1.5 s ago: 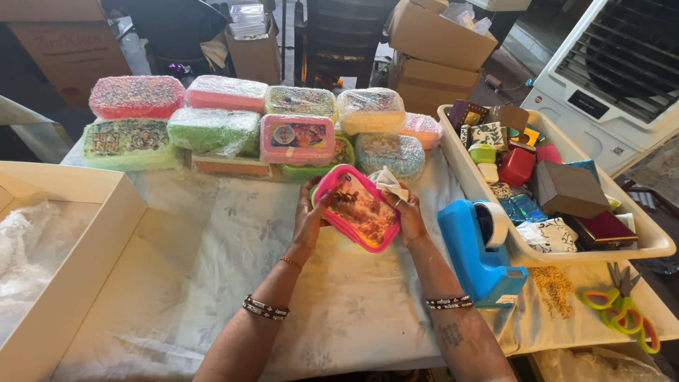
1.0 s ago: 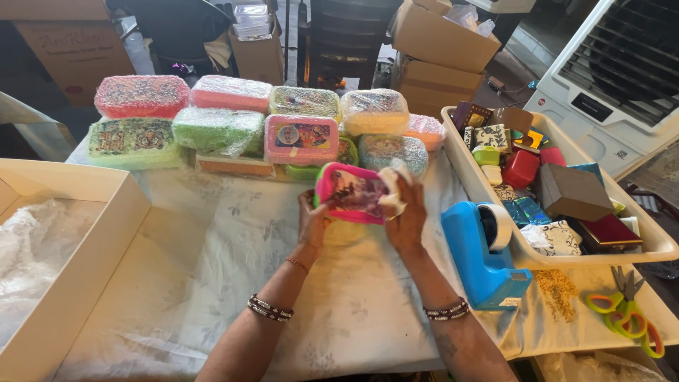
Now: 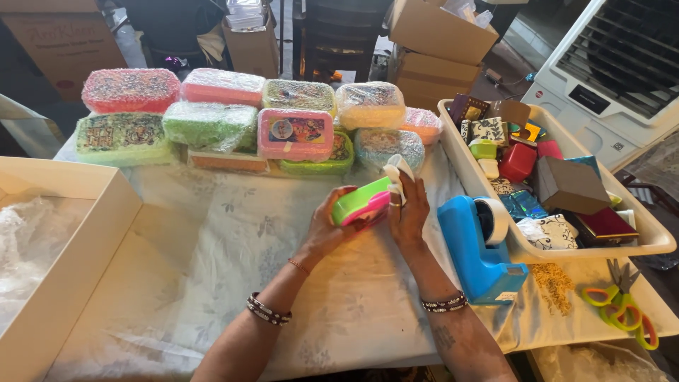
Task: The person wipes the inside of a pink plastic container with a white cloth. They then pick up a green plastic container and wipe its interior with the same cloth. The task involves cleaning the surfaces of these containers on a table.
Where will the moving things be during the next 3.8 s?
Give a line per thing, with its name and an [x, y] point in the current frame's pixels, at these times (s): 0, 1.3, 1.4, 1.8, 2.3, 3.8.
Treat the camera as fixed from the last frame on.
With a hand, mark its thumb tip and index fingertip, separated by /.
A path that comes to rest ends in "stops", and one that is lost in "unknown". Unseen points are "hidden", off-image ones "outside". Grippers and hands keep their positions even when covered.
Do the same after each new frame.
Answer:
green lunch box with pink picture lid: [363, 203] [371, 206] [375, 205] [375, 208] [357, 210] [361, 207]
white cloth: [397, 175] [402, 175] [408, 174] [343, 206] [379, 179] [350, 197]
left hand: [366, 223]/[355, 190] [370, 227]/[361, 194] [370, 227]/[360, 194] [348, 204]/[338, 188] [344, 201]/[339, 194] [344, 198]/[337, 187]
right hand: [393, 191]/[398, 173] [401, 185]/[401, 177] [413, 180]/[407, 178] [347, 215]/[350, 186] [382, 192]/[386, 171] [345, 219]/[357, 177]

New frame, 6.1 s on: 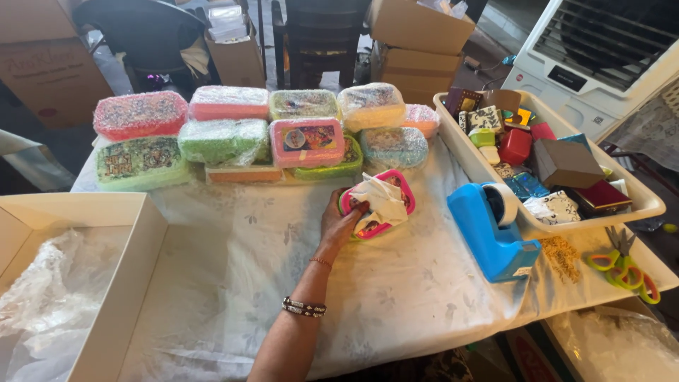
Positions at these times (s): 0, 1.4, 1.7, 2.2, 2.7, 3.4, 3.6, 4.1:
green lunch box with pink picture lid: [378, 206] [384, 199] [374, 203] [380, 205] [375, 195] [384, 195] [381, 210] [344, 188]
white cloth: [381, 198] [361, 191] [383, 179] [406, 170] [414, 183] [420, 169] [404, 169] [387, 188]
left hand: [367, 204]/[352, 192] [364, 204]/[354, 189] [366, 200]/[355, 186] [362, 202]/[356, 188] [347, 190]/[342, 183] [360, 196]/[352, 188] [376, 206]/[357, 191] [336, 187]/[308, 173]

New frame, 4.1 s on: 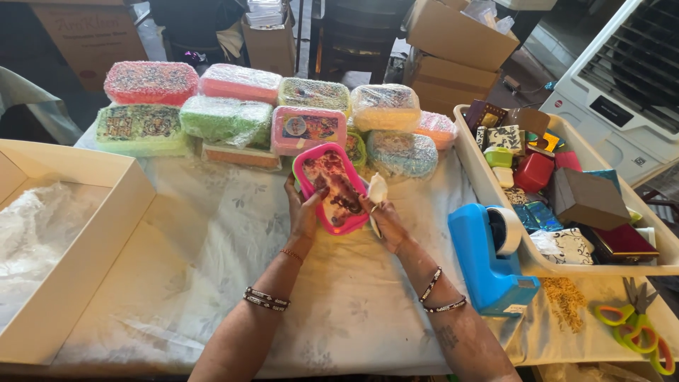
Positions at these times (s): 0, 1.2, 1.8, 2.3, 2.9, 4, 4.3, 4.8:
green lunch box with pink picture lid: [332, 189] [365, 210] [357, 199] [386, 213] [377, 213] [355, 198] [354, 195] [344, 189]
white cloth: [377, 195] [384, 175] [403, 188] [339, 215] [416, 180] [403, 188] [402, 191] [396, 190]
left hand: [322, 187]/[299, 169] [354, 219]/[350, 188] [333, 194]/[328, 177] [353, 228]/[354, 197] [362, 226]/[356, 192] [327, 194]/[327, 182] [320, 190]/[320, 181] [316, 188]/[313, 178]
right hand: [364, 197]/[357, 195] [381, 188]/[383, 167] [403, 183]/[394, 187] [344, 221]/[336, 198] [417, 182]/[409, 185] [408, 183]/[389, 180] [404, 181]/[385, 181] [397, 182]/[375, 180]

